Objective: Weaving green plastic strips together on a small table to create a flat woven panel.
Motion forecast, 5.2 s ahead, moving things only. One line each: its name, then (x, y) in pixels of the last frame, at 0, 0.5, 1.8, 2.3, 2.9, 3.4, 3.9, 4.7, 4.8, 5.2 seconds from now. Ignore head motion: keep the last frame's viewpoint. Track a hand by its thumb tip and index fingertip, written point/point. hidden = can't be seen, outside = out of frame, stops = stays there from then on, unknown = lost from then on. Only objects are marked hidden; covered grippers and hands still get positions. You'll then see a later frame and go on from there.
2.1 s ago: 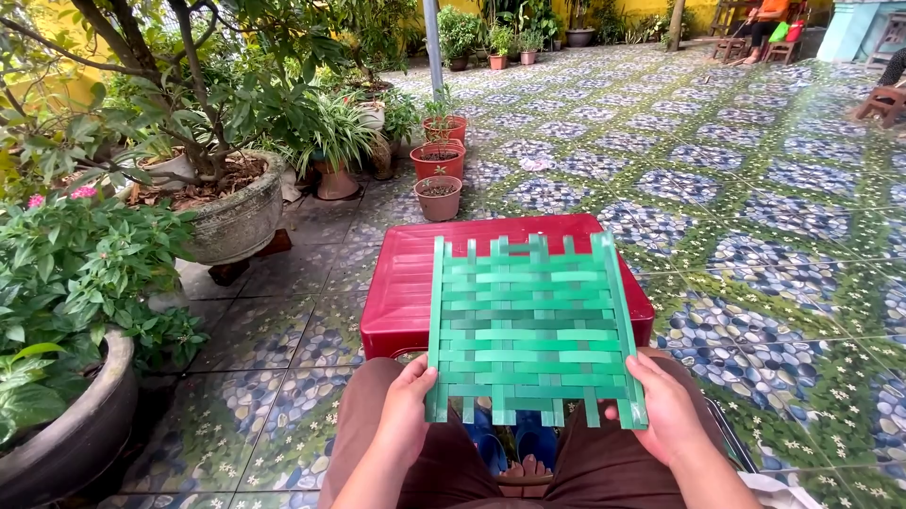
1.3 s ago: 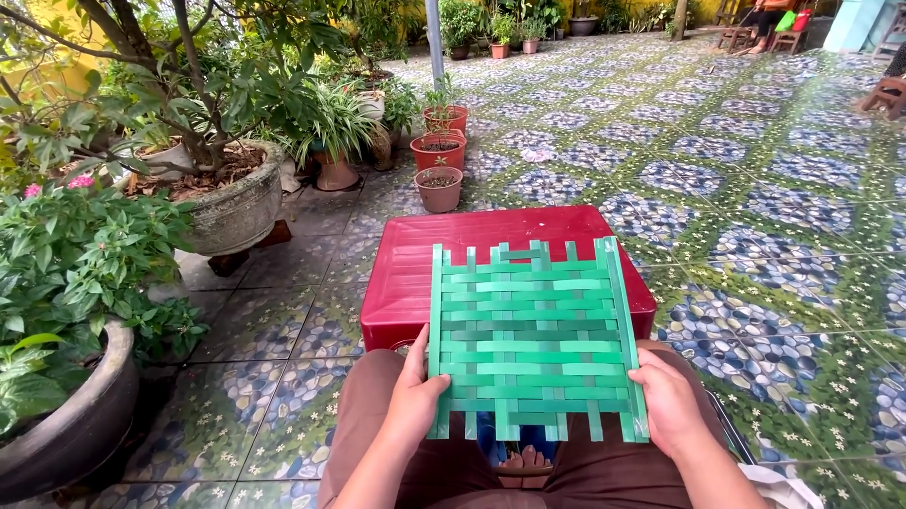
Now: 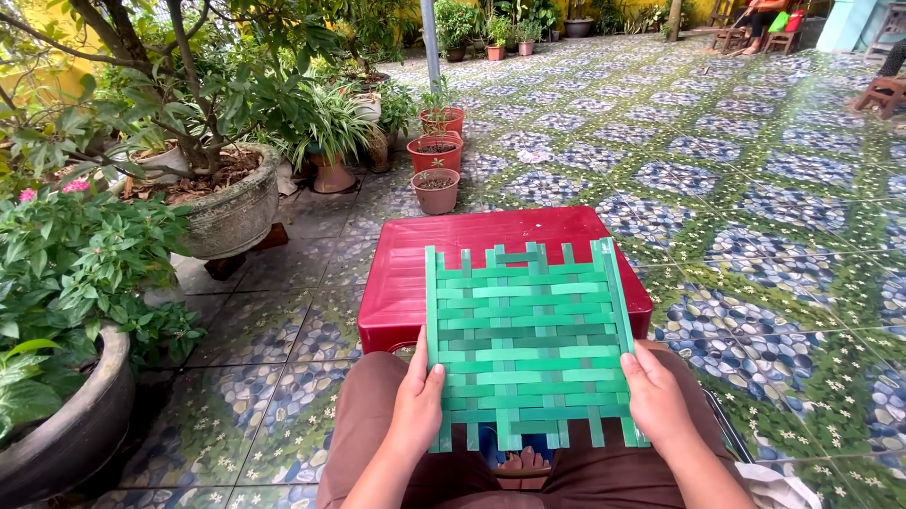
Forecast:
green woven plastic panel: (528, 341) (513, 339) (508, 372) (507, 378) (499, 362) (493, 360) (498, 352) (492, 324) stops
left hand: (440, 362)/(425, 322) (428, 371)/(428, 335) (455, 391)/(468, 356) (451, 395)/(468, 362) (463, 401)/(480, 376) (466, 402)/(481, 375) (452, 385)/(456, 356) (400, 365)/(379, 333) stops
right hand: (626, 355)/(618, 340) (614, 347)/(608, 311) (591, 373)/(557, 346) (580, 371)/(553, 366) (550, 347)/(509, 329) (534, 337)/(499, 317) (563, 314)/(543, 297) (608, 322)/(614, 302) (612, 323)/(615, 303) (617, 330)/(624, 307)

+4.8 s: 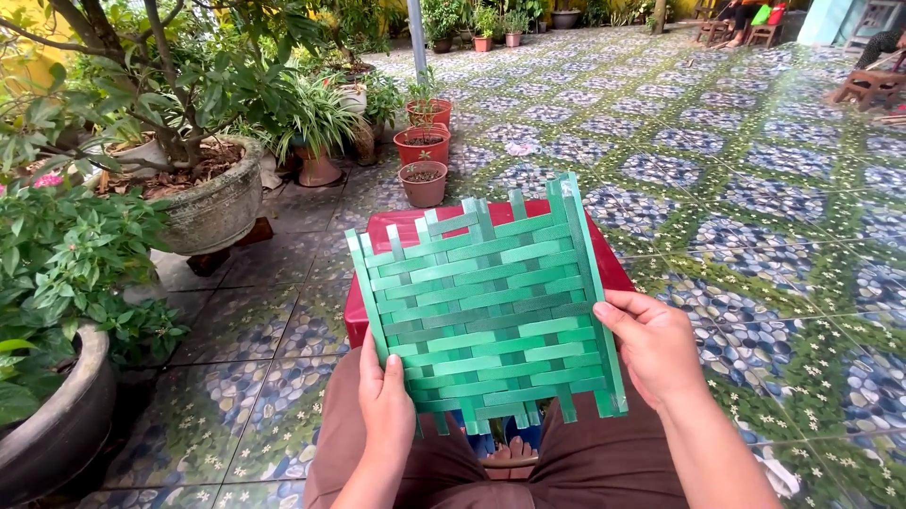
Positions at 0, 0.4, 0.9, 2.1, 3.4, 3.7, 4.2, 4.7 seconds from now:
green woven plastic panel: (483, 314) (485, 314) (483, 317) (488, 334) (503, 335) (513, 333) (509, 332) (531, 331)
left hand: (392, 356)/(370, 324) (393, 356)/(372, 322) (390, 357)/(368, 324) (370, 301)/(385, 280) (380, 301)/(395, 282) (391, 300)/(407, 290) (387, 293)/(403, 284) (414, 335)/(429, 321)
right hand: (600, 310)/(603, 291) (605, 317)/(612, 295) (603, 323)/(606, 304) (607, 287)/(591, 283) (619, 281)/(633, 321) (628, 274)/(635, 313) (626, 279)/(637, 272) (646, 282)/(651, 283)

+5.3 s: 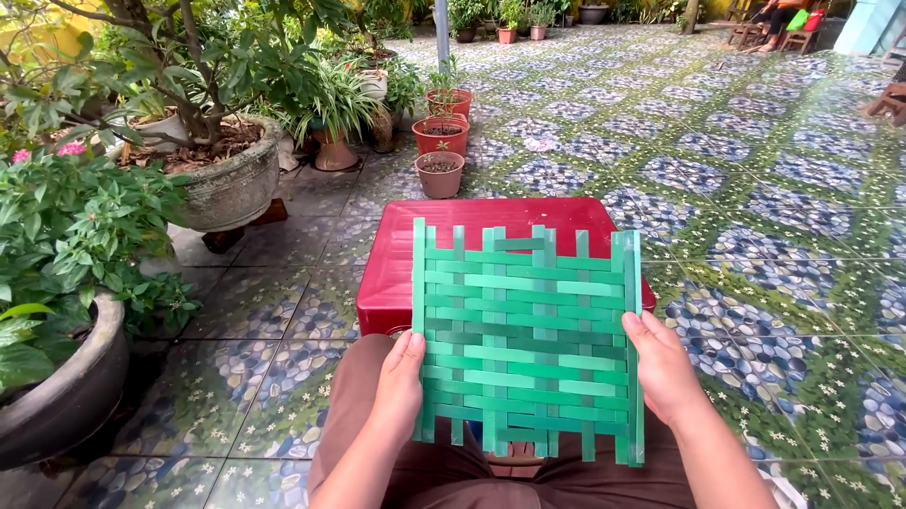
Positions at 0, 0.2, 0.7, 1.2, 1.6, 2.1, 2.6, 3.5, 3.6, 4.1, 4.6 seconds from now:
right hand: (629, 318)/(643, 313) (634, 313)/(649, 308) (642, 309)/(659, 305) (644, 309)/(661, 305) (640, 308)/(656, 307) (642, 311)/(659, 307) (641, 310)/(658, 307) (636, 311)/(652, 306) (641, 311)/(653, 306) (630, 315)/(639, 306) (622, 319)/(630, 314)

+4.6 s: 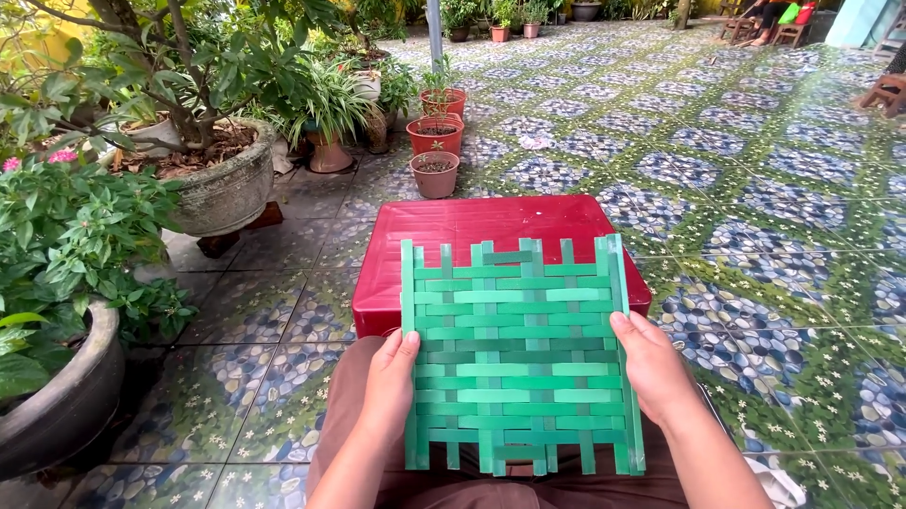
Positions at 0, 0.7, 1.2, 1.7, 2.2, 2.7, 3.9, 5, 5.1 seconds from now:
green woven plastic panel: (517, 352) (505, 358) (533, 355) (525, 355) (507, 354) (521, 354) (501, 359) (497, 336) (512, 313)
left hand: (414, 334)/(431, 323) (404, 330)/(422, 322) (431, 336)/(451, 330) (426, 336)/(445, 340) (407, 325)/(419, 317) (418, 329)/(434, 323) (398, 328)/(390, 327) (371, 327)/(406, 320) (370, 334)/(392, 333)
right hand: (617, 316)/(625, 311) (600, 325)/(606, 317) (630, 308)/(647, 307) (619, 312)/(631, 311) (598, 319)/(603, 312) (612, 316)/(625, 312) (589, 325)/(595, 316) (568, 372)/(555, 371) (574, 355)/(562, 349)

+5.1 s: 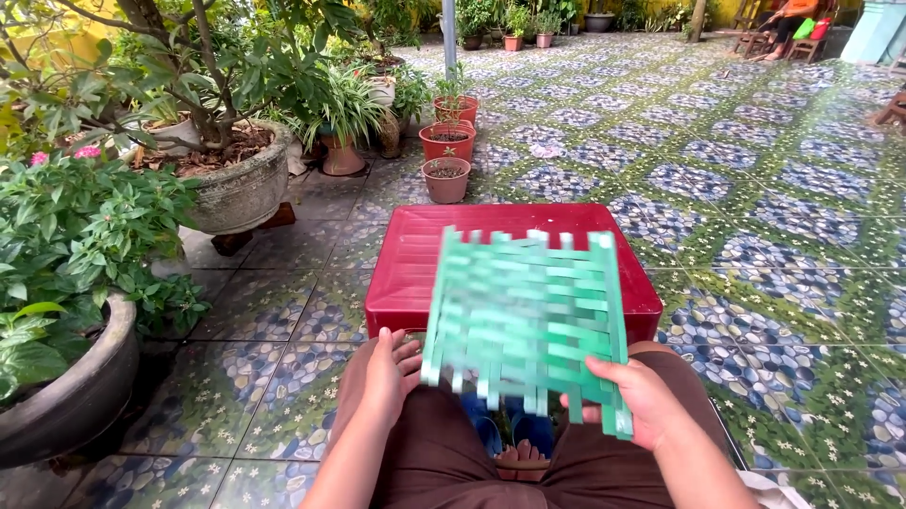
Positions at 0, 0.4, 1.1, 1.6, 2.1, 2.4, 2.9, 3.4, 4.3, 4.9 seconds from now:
green woven plastic panel: (524, 317) (558, 302) (524, 296) (518, 354) (534, 353) (538, 355) (540, 353) (522, 238) (514, 232) (516, 231)
left hand: (383, 332)/(403, 333) (402, 333)/(414, 331) (401, 332)/(399, 318) (414, 333)/(427, 324) (429, 339)/(444, 339) (434, 340)/(449, 343) (434, 338)/(448, 333) (434, 245)/(439, 226) (445, 219)/(421, 185) (458, 207)/(480, 164)
right hand: (585, 359)/(573, 353) (600, 347)/(588, 339) (573, 349)/(555, 339) (622, 328)/(618, 323) (643, 316)/(647, 314) (645, 316)/(654, 314) (648, 314)/(667, 318) (606, 221)/(604, 202) (592, 197)/(603, 179) (568, 206)/(560, 180)

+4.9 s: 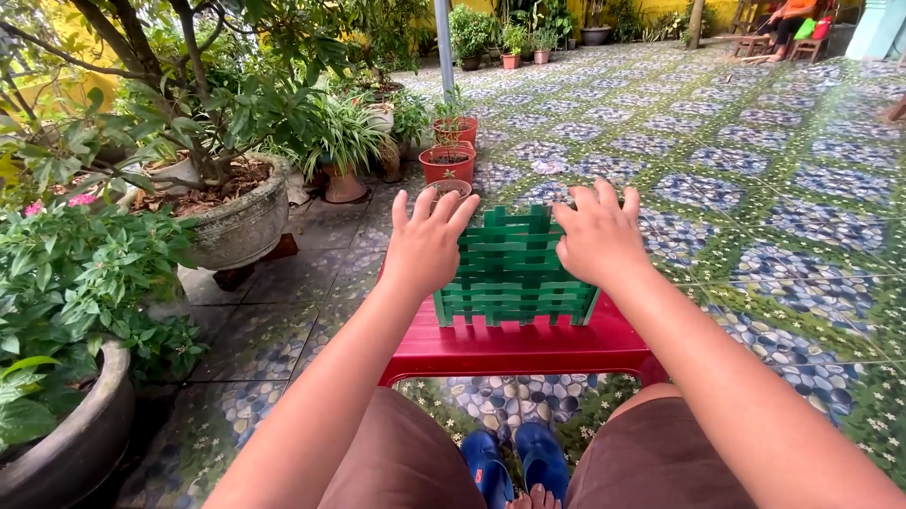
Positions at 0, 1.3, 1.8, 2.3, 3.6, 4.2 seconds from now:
green woven plastic panel: (512, 269) (500, 290) stops
left hand: (448, 246)/(470, 200) (437, 280)/(420, 281) (428, 290)/(416, 289) (430, 285)/(426, 276) (431, 270)/(431, 268) (430, 277)/(431, 273)
right hand: (568, 239)/(558, 211) (575, 281)/(595, 280) (598, 241)/(600, 237) (592, 263)/(588, 258) stops

